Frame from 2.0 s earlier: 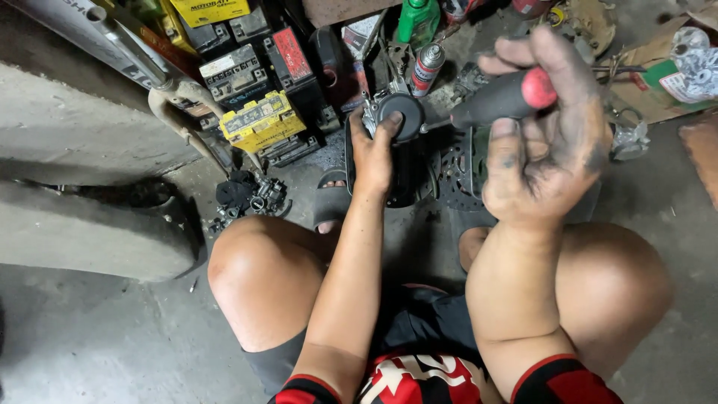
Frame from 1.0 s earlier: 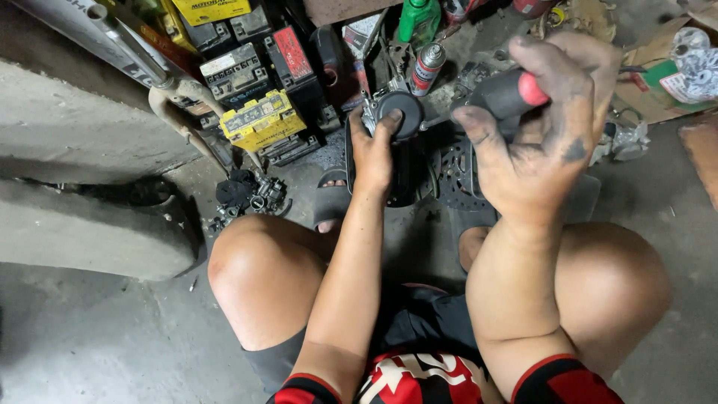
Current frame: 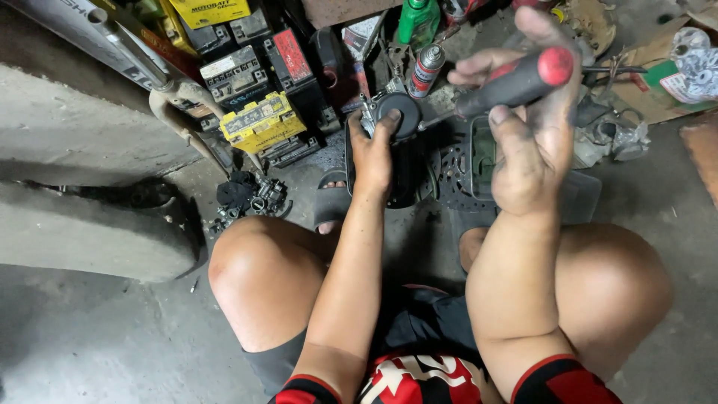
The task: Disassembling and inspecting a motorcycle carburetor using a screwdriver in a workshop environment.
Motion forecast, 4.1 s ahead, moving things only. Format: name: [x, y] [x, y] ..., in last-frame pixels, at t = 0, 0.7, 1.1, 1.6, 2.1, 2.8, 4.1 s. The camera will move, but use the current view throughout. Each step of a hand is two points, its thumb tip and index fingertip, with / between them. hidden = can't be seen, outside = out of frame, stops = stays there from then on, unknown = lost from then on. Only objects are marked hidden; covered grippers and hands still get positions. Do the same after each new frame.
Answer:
black and red screwdriver: [507, 90] [529, 61] [440, 77] [443, 80] [480, 54] [475, 56] [467, 69]
round black carburetor cap: [397, 114] [395, 112] [394, 110] [393, 110] [371, 112] [377, 114] [384, 121]
small metal screw: [422, 127] [421, 122] [419, 121] [419, 118] [421, 104] [419, 100] [416, 108]
left hand: [391, 119]/[367, 107] [388, 115]/[366, 108] [385, 115]/[366, 106] [385, 114]/[363, 108] [359, 117]/[367, 103] [366, 119]/[370, 107] [374, 126]/[361, 110]
right hand: [497, 111]/[532, 15] [470, 91]/[470, 70] [416, 137]/[433, 103] [426, 125]/[433, 111] [433, 110]/[454, 99] [427, 109]/[449, 95] [424, 117]/[448, 108]

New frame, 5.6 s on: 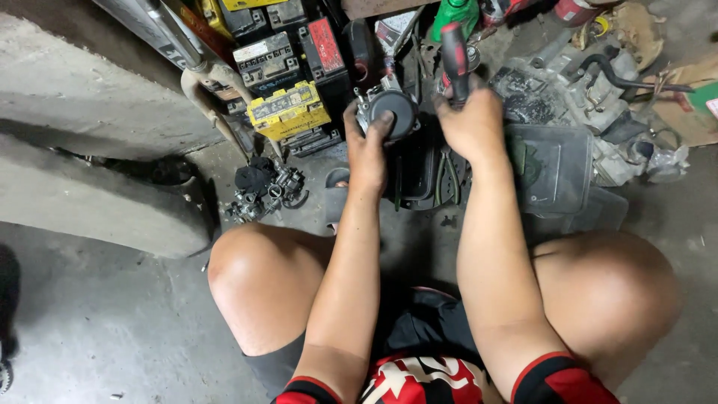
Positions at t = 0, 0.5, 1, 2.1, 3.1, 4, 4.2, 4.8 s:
black and red screwdriver: [457, 65] [587, 87] [569, 91] [527, 80] [559, 92] [567, 112] [581, 109] [571, 110]
metal carburetor body: [381, 110] [408, 122] [425, 130] [428, 128] [442, 134] stops
round black carburetor cap: [393, 114] [426, 130] [446, 148] [447, 140] [463, 146] stops
left hand: [386, 116]/[361, 101] [422, 134]/[393, 108] [445, 146]/[421, 115] [442, 139]/[420, 112] [460, 147]/[434, 118] [463, 146]/[439, 123] [465, 147]/[438, 121] [462, 148]/[437, 112]
right hand: [439, 102]/[447, 100] [541, 93]/[518, 105] [513, 108]/[497, 105] [463, 102]/[472, 85] [489, 102]/[526, 82] [573, 116]/[617, 82] [564, 110]/[612, 81] [547, 111]/[583, 85]

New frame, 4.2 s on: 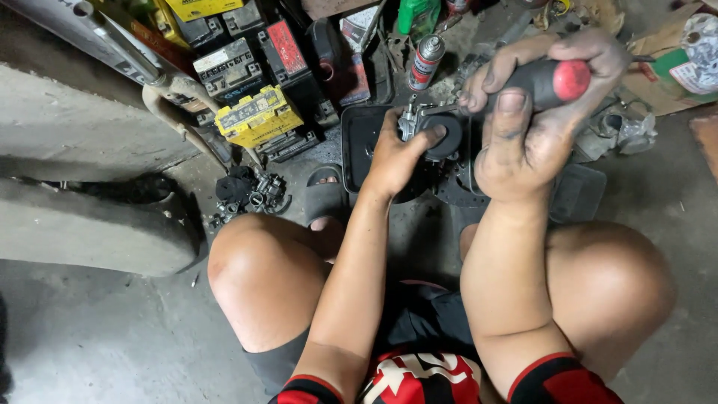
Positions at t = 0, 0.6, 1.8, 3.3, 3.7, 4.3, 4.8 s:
black and red screwdriver: [527, 88] [516, 90] [494, 100] [481, 112] [460, 103] [464, 84] [465, 92]
right hand: [511, 91]/[554, 58] [493, 93]/[526, 63] [462, 116]/[507, 74] [515, 87]/[466, 122] [465, 132]/[490, 62] [474, 109]/[508, 49] [452, 118]/[497, 57]

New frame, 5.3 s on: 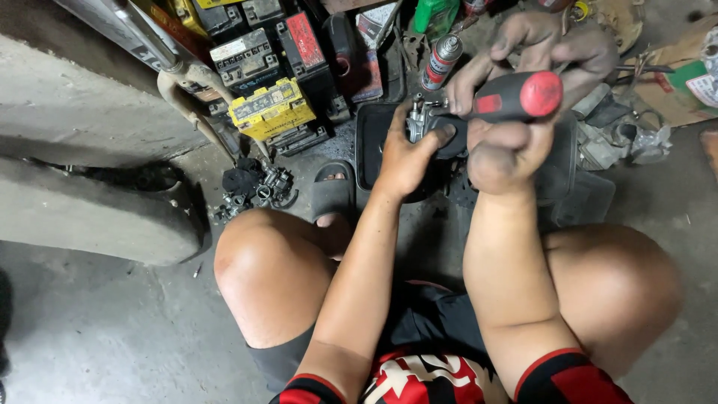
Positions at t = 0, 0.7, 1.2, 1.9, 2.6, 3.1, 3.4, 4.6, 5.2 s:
black and red screwdriver: [503, 99] [498, 82] [505, 76] [496, 78] [499, 71] [551, 57] [512, 55] [460, 68] [493, 58]
metal carburetor body: [424, 123] [423, 121] [424, 122] [421, 122] [420, 122] [421, 122] [420, 119] [417, 119] [385, 110]
round black carburetor cap: [449, 135] [448, 132] [448, 131] [446, 132] [445, 131] [448, 130] [447, 128] [449, 129] [399, 107]
small metal screw: [434, 111] [432, 108] [432, 108] hidden hidden hidden hidden [435, 113] [442, 98]
left hand: [445, 134]/[416, 103] [443, 131]/[413, 103] [445, 131]/[413, 103] [442, 132]/[412, 105] [440, 130]/[408, 105] [442, 131]/[411, 105] [442, 129]/[411, 103] [451, 129]/[390, 97] [393, 108]/[370, 100]
right hand: [515, 136]/[550, 57] [524, 101]/[511, 46] [502, 99]/[524, 38] [530, 92]/[502, 17] [545, 94]/[472, 30] [533, 90]/[491, 57] [450, 89]/[481, 87] [444, 115]/[455, 91] [455, 103]/[482, 99]

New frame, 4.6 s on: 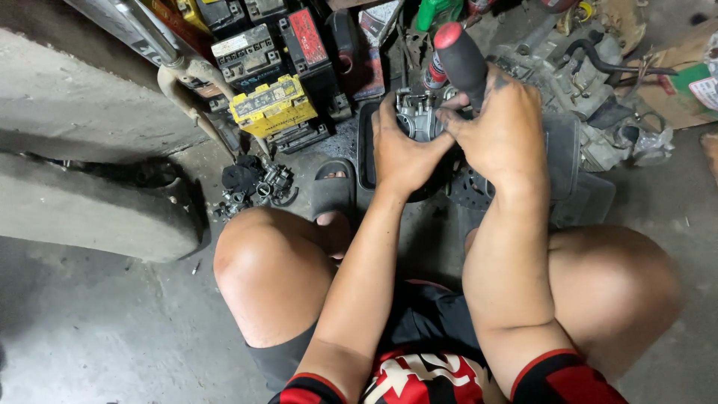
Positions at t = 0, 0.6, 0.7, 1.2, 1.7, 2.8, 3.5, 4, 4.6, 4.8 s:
black and red screwdriver: [464, 67] [497, 58] [495, 55] [426, 78] [463, 67] [451, 82] [505, 59] [476, 61] [484, 58] [481, 55]
metal carburetor body: [420, 119] [388, 109] [380, 109] [377, 108] [381, 108] [389, 106] [398, 107] [397, 108] stops
round black carburetor cap: [451, 129] [401, 106] [388, 104] [382, 104] [387, 104] [409, 90] [448, 64] [435, 84] [439, 80] [437, 77]
small metal screw: [439, 112] [446, 98] [443, 102] hidden hidden hidden hidden hidden hidden hidden
left hand: [454, 129]/[393, 96] [395, 107]/[372, 99] [379, 108]/[366, 97] [370, 104]/[349, 101] [376, 109]/[368, 94] [367, 101]/[382, 88] [384, 109]/[390, 90] [389, 110]/[376, 89] [387, 108]/[373, 89] [382, 107]/[373, 89]
right hand: [448, 115]/[459, 90] [458, 103]/[485, 99] [457, 106]/[482, 98] [428, 121]/[430, 113] [425, 94]/[428, 75] [405, 129]/[411, 71] [475, 89]/[456, 84] [458, 82]/[459, 95] [448, 76]/[459, 87] [453, 78]/[456, 85]

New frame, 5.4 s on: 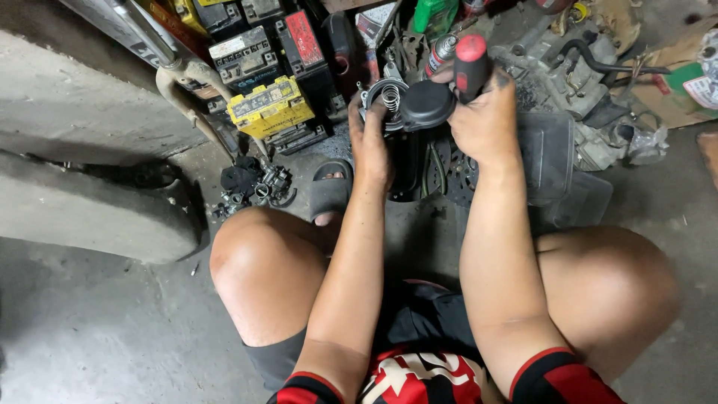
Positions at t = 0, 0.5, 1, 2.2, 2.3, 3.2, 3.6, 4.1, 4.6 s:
black and red screwdriver: [469, 73] [469, 71] [550, 89] [536, 122] [520, 123] [543, 93] [484, 88] [484, 85] [471, 93]
metal carburetor body: [386, 104] [396, 102] [444, 110] [481, 119] [475, 117] [446, 101] [388, 97] [377, 99] [377, 100]
round black carburetor cap: [427, 104] [435, 97] [510, 112] hidden hidden hidden [535, 147] stops
dark green rag: hidden hidden [501, 163] [501, 163] [499, 166] [492, 124] [444, 131] [446, 129] [444, 138]
left hand: [377, 106]/[370, 90] [387, 102]/[379, 87] [437, 110]/[424, 94] [486, 110]/[458, 101] [480, 106]/[454, 98] [439, 103]/[421, 92] [381, 101]/[366, 91] [365, 102]/[356, 95] [366, 99]/[351, 98]
right hand: [436, 94]/[438, 84] [437, 111]/[457, 68] [529, 117]/[544, 104] [522, 163]/[533, 154] [510, 164]/[520, 152] [502, 127]/[527, 129] [458, 129]/[476, 126] [464, 126]/[479, 123] [455, 129]/[471, 130]

